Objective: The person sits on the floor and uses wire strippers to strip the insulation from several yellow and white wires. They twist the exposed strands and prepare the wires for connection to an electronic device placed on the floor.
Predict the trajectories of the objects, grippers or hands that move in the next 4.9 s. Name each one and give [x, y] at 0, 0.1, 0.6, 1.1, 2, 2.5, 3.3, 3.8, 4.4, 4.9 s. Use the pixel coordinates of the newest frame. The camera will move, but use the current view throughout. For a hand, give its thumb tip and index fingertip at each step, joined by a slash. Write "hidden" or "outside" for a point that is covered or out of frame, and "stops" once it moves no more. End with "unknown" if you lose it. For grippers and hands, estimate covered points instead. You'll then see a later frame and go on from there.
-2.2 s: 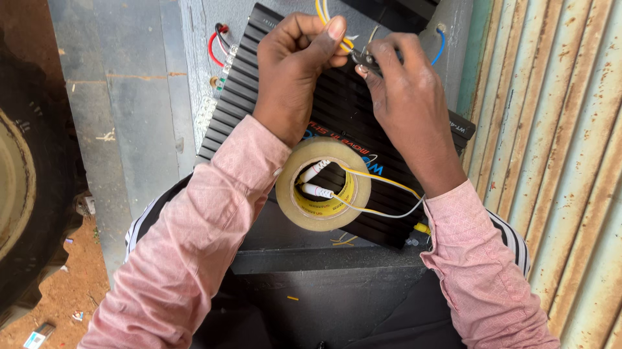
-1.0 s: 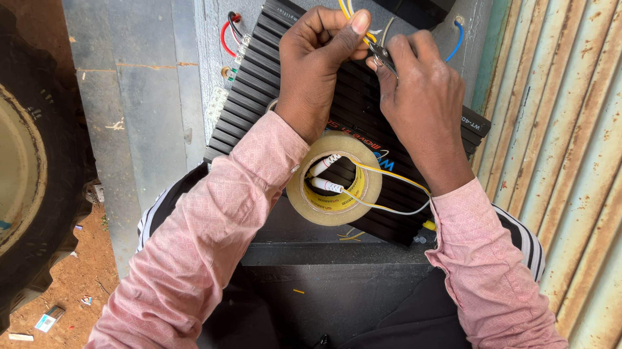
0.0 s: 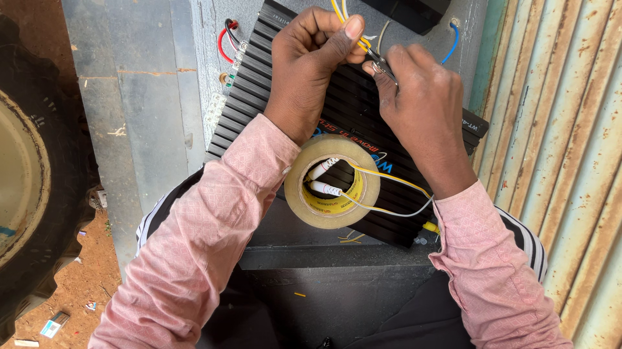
blue-handled wire stripper: [383, 66] [381, 65] [379, 63] [379, 60] [382, 65] [379, 65] [378, 52] stops
left hand: [356, 26]/[353, 34] [354, 26]/[351, 34] [362, 34]/[352, 38] [364, 30]/[353, 43] [361, 35]/[353, 51] [347, 24]/[355, 38] [341, 20]/[353, 29] [347, 23]/[355, 23] [345, 19]/[356, 31] [351, 19]/[357, 26]
right hand: [368, 70]/[389, 64] [371, 71]/[389, 64] [368, 67]/[384, 57] [368, 66]/[380, 48] [377, 67]/[383, 46] [367, 64]/[381, 56] [377, 57]/[374, 29] [374, 57]/[379, 39] [376, 58]/[378, 30] [377, 58]/[379, 44]

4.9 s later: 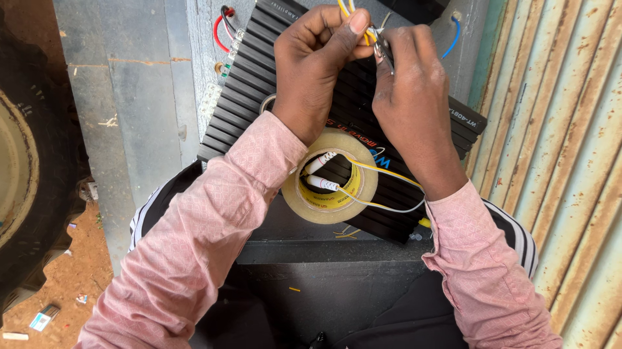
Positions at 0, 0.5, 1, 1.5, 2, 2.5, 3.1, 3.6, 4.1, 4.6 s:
blue-handled wire stripper: [384, 52] [384, 56] [392, 59] [407, 53] [422, 33] [394, 56] [402, 66] [441, 40] [469, 47] [441, 37]
yellow and white wires with red plugs: [352, 18] [355, 29] [360, 46] [373, 70] [372, 59] [372, 48] [378, 52] [404, 77] [372, 37] [370, 37]
left hand: [358, 19]/[364, 27] [370, 32]/[365, 56] [380, 65]/[374, 80] [389, 91]/[380, 102] [382, 69]/[384, 83] [374, 52]/[385, 62] [385, 63]/[381, 78] [401, 109]/[380, 120] [373, 58]/[368, 69] [366, 63]/[353, 71]
right hand: [382, 60]/[386, 46] [390, 65]/[390, 50] [393, 65]/[395, 51] [410, 62]/[410, 48] [425, 46]/[426, 20] [394, 62]/[387, 35] [398, 66]/[398, 52] [427, 32]/[442, 40] [476, 69]/[470, 22] [400, 32]/[406, 32]

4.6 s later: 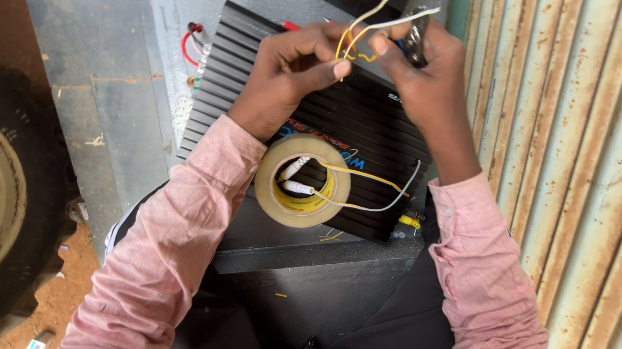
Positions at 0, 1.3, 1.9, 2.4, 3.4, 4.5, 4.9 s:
blue-handled wire stripper: [415, 45] [391, 74] [421, 44] [412, 55] [376, 74] [367, 72] [391, 84]
yellow and white wires with red plugs: [347, 47] [360, 64] [355, 55] [360, 60] [354, 69] [348, 68] [374, 80]
left hand: [344, 72]/[332, 79] [359, 67]/[361, 26] [352, 63]/[348, 24] [364, 70]/[357, 71] [352, 63]/[356, 79] [381, 82]/[341, 60] [383, 89]/[368, 78]
right hand: [376, 41]/[383, 41] [361, 83]/[366, 78] [379, 39]/[380, 37] [368, 49]/[372, 52] [362, 70]/[355, 52] [373, 84]/[368, 64] [383, 90]/[381, 79]

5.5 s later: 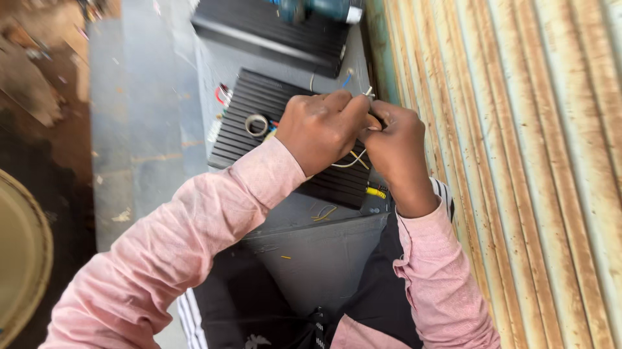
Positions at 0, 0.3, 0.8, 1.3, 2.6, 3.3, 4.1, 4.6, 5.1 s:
blue-handled wire stripper: [377, 118] [350, 222] [359, 246] [374, 240] [347, 236] [346, 233] [340, 234] stops
yellow and white wires with red plugs: [366, 107] [327, 265] [338, 261] [331, 238] [325, 252] [330, 247] [315, 242] stops
left hand: [359, 122]/[354, 116] [339, 250]/[330, 235] [343, 258]/[341, 253] [336, 237]/[330, 238] [334, 233]/[336, 230] [342, 243]/[322, 246] [317, 225]/[324, 220] [326, 234]/[324, 229] [323, 231]/[321, 230]
right hand: [360, 124]/[362, 118] [324, 221]/[326, 211] [357, 242]/[355, 232] [346, 238]/[347, 232] [335, 236]/[341, 237] [343, 235]/[347, 235] [332, 235]/[334, 224] [333, 237]/[334, 221] [332, 233]/[339, 225]

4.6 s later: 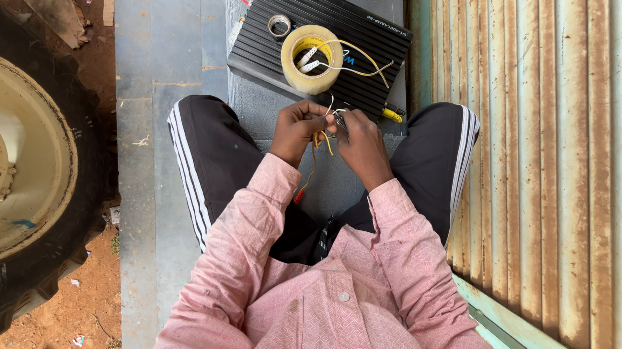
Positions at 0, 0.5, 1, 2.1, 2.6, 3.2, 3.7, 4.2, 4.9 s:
blue-handled wire stripper: [341, 123] [340, 129] [340, 123] [341, 129] [369, 117] [349, 121] stops
yellow and white wires with red plugs: [322, 134] [321, 133] [328, 119] [309, 121] [329, 126] [327, 124] [333, 122] [334, 115] [319, 114]
left hand: [331, 117]/[330, 115] [329, 117]/[327, 118] [346, 125]/[321, 124] [274, 85]/[310, 96] [338, 111]/[329, 112] [339, 110]/[333, 110] [340, 109]/[333, 112] [354, 116]/[324, 122] [295, 83]/[327, 89]
right hand: [338, 130]/[339, 113] [336, 128]/[343, 123] [342, 129]/[342, 127] [316, 131]/[319, 136] [345, 114]/[347, 116] [334, 121]/[344, 121] [342, 120]/[353, 124] [348, 121]/[349, 122] [321, 125]/[327, 124]

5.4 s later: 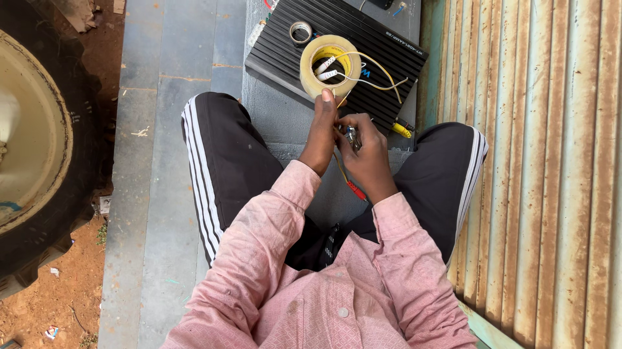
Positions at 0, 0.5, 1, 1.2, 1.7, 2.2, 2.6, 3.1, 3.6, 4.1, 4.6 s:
blue-handled wire stripper: [352, 138] [386, 125] [363, 129] [359, 133] [354, 132] [355, 131] [370, 126] [350, 179] stops
left hand: [321, 94]/[341, 95] [354, 127]/[350, 123] [351, 120]/[350, 117] [352, 124]/[348, 122] [348, 123]/[339, 123] [358, 137]/[335, 124] [356, 129]/[334, 127] [336, 113]/[340, 123] [345, 120]/[344, 127] [346, 115]/[345, 120] [347, 116]/[345, 120]
right hand: [337, 135]/[343, 124] [361, 120]/[367, 118] [351, 128]/[357, 127] [348, 134]/[353, 129] [347, 132]/[356, 135] [349, 136]/[356, 139] [356, 125]/[362, 132] [359, 138]/[365, 118] [355, 127]/[355, 119] [352, 126]/[353, 121] [353, 126]/[354, 125]

